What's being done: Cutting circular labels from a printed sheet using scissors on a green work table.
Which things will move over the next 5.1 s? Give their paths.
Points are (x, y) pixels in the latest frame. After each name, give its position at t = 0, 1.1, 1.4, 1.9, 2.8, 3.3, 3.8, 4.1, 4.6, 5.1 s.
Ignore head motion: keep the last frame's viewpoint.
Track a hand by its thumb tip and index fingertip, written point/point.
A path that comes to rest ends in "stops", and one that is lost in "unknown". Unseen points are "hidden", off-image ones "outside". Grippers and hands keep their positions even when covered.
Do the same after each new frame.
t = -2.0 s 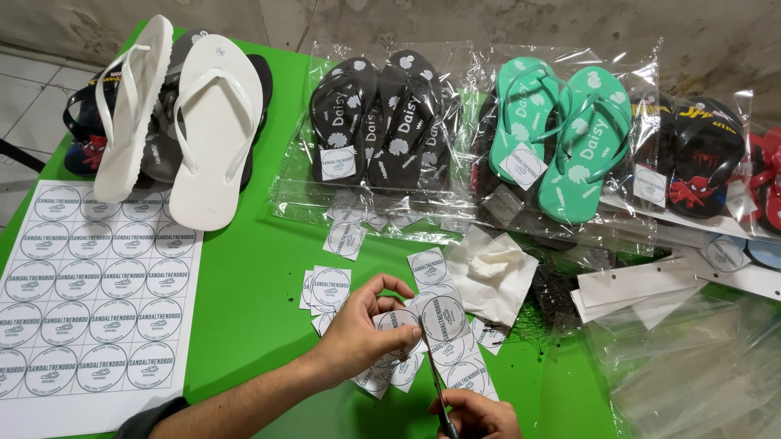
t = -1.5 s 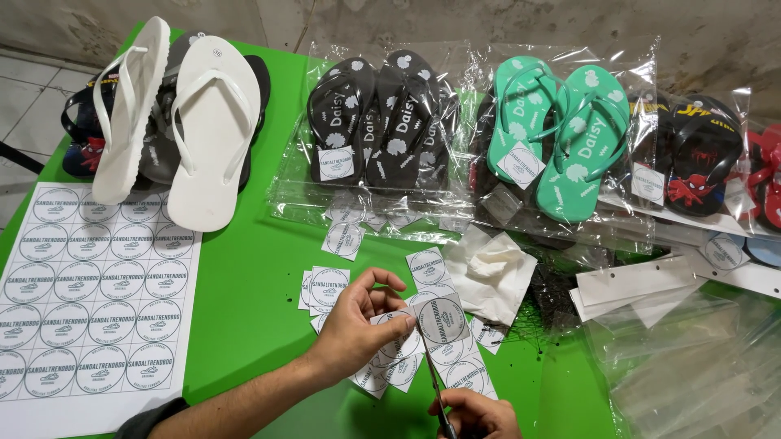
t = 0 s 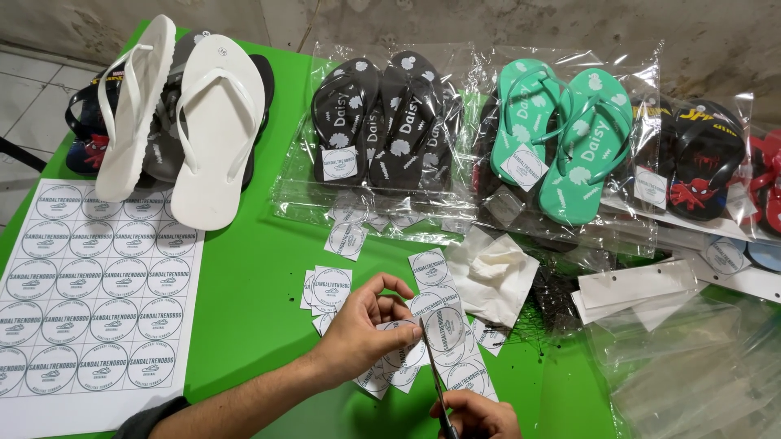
black-handled scissors: (439, 390) (465, 390) (489, 398) (569, 397) (585, 426) (584, 436) (637, 431) (683, 394) (696, 379) (704, 369)
strip of printed labels: (467, 374) (467, 374) (467, 374) (467, 374) (467, 374) (467, 374) (467, 374) (467, 374) (467, 374) (478, 386)
square label with round logo: (443, 327) (419, 332) (419, 332) hidden hidden hidden hidden hidden hidden hidden
left hand: (419, 334)/(411, 301) (403, 314)/(404, 305) (399, 315)/(408, 296) (416, 343)/(431, 305) (416, 343)/(427, 312) (430, 350)/(429, 315) (433, 346)/(428, 301) (433, 345)/(430, 303) (431, 345)/(429, 304) (428, 343)/(431, 311)
right hand: (436, 428)/(431, 414) outside/(449, 406) outside/(469, 414) outside/(548, 402) outside outside outside outside/(643, 399) (667, 385)/(673, 391) (671, 379)/(678, 377)

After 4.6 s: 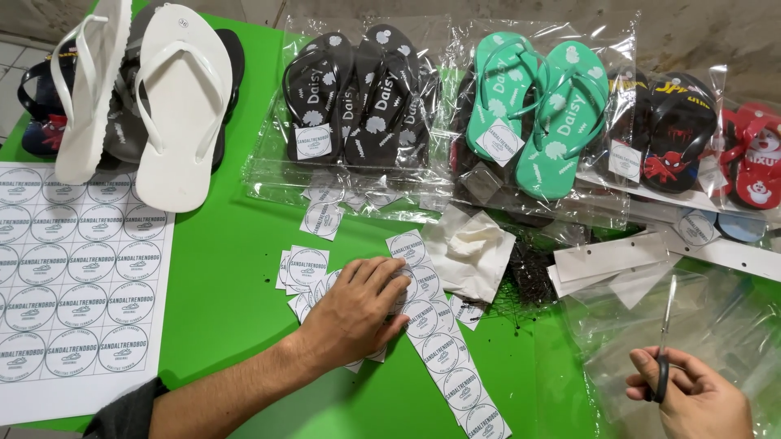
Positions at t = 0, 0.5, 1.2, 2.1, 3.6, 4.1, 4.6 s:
black-handled scissors: (664, 344) (671, 334) (736, 350) (605, 374) (462, 364) (447, 368) (444, 369)
strip of printed labels: (443, 354) (443, 353) (463, 340) (457, 311) (428, 246) (447, 253) (466, 241)
left hand: (410, 319)/(407, 279) (406, 317)/(409, 286) (409, 309)/(410, 279) (390, 275)/(387, 268) (378, 271)/(367, 261) (378, 274)/(370, 265) (392, 287)/(380, 267)
right hand: (636, 351)/(643, 356) (640, 344)/(647, 343) (689, 345)/(705, 345) (571, 413)/(582, 373) (449, 411)/(452, 364) (435, 413)/(439, 369) (430, 412)/(436, 375)

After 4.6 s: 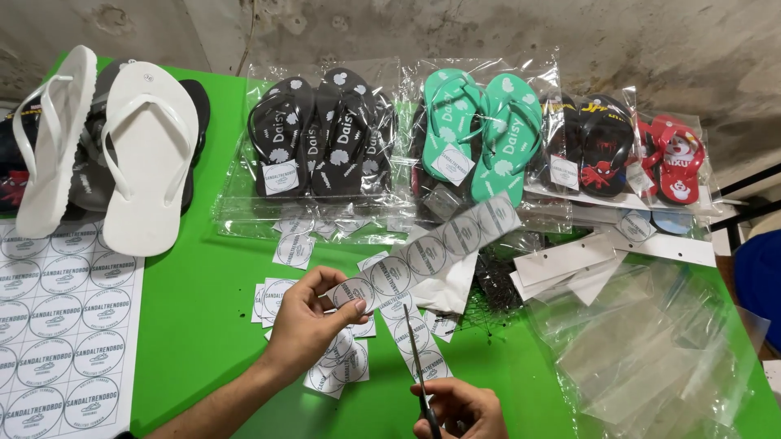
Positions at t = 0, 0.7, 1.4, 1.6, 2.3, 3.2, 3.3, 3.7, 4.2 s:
black-handled scissors: (421, 380) (409, 389) (396, 388) (396, 388) (397, 386) stops
strip of printed labels: (427, 255) (402, 280) (409, 283) (408, 283) (407, 278) (406, 277) (405, 277) (409, 282) (408, 283)
left hand: (363, 305)/(350, 288) (360, 307)/(355, 297) (370, 316)/(354, 291) (369, 312)/(356, 292) (367, 311)/(355, 292) (368, 311)/(358, 298) (367, 310)/(357, 296) (369, 313)/(360, 300) (372, 317)/(362, 305)
right hand: (411, 425)/(414, 387) (403, 435)/(402, 399) (390, 438)/(390, 397) outside/(390, 398) (392, 434)/(393, 400) (390, 433)/(391, 402) (389, 432)/(392, 402) (395, 427)/(392, 396) (396, 424)/(394, 391)

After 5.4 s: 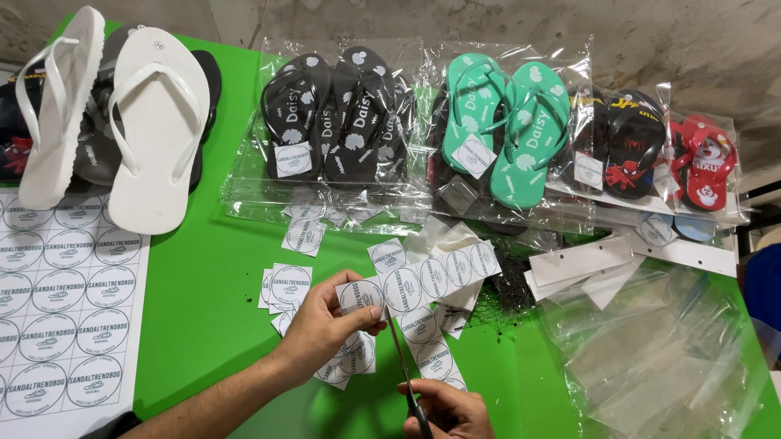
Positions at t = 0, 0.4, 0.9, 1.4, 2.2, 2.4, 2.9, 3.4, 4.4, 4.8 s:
strip of printed labels: (422, 280) (421, 280) (421, 280) (424, 284) (424, 289) (424, 289) (425, 289) (425, 289) (433, 294) (434, 294)
left hand: (381, 311)/(372, 300) (379, 308)/(367, 292) (381, 308)/(369, 296) (382, 312)/(370, 298) (384, 317)/(370, 299) (384, 317)/(370, 299) (386, 319)/(371, 303) (387, 320)/(373, 305) (392, 329)/(374, 316) (393, 330)/(376, 317)

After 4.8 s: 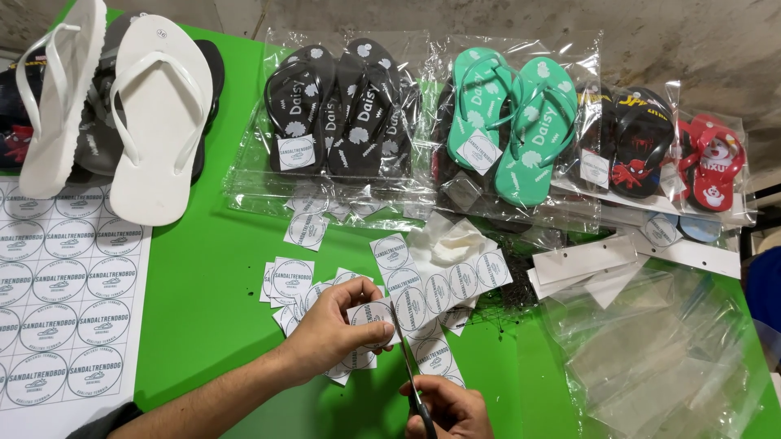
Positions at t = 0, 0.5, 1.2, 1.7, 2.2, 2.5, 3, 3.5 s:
black-handled scissors: (411, 372) (411, 373) (406, 378) (403, 377) (395, 392) (402, 390) (407, 383) (405, 383)
strip of printed labels: (437, 291) (436, 293) (438, 295) (448, 301) (450, 293) (442, 287) (426, 297) (399, 262)
square label with round logo: (371, 321) (371, 324) (369, 332) (368, 338) (344, 341) (350, 375) stops
left hand: (395, 328)/(378, 314) (393, 331)/(380, 311) (388, 335)/(392, 311) (377, 329)/(403, 302) (373, 306)/(393, 295) (376, 299)/(386, 282) (383, 308)/(381, 283) (365, 285)/(360, 277)
right hand: (405, 418)/(401, 391) (407, 416)/(403, 390) (405, 418)/(400, 393) (400, 420)/(399, 393) (387, 437)/(393, 402) (391, 438)/(397, 401) (397, 432)/(401, 395) (390, 433)/(398, 397)

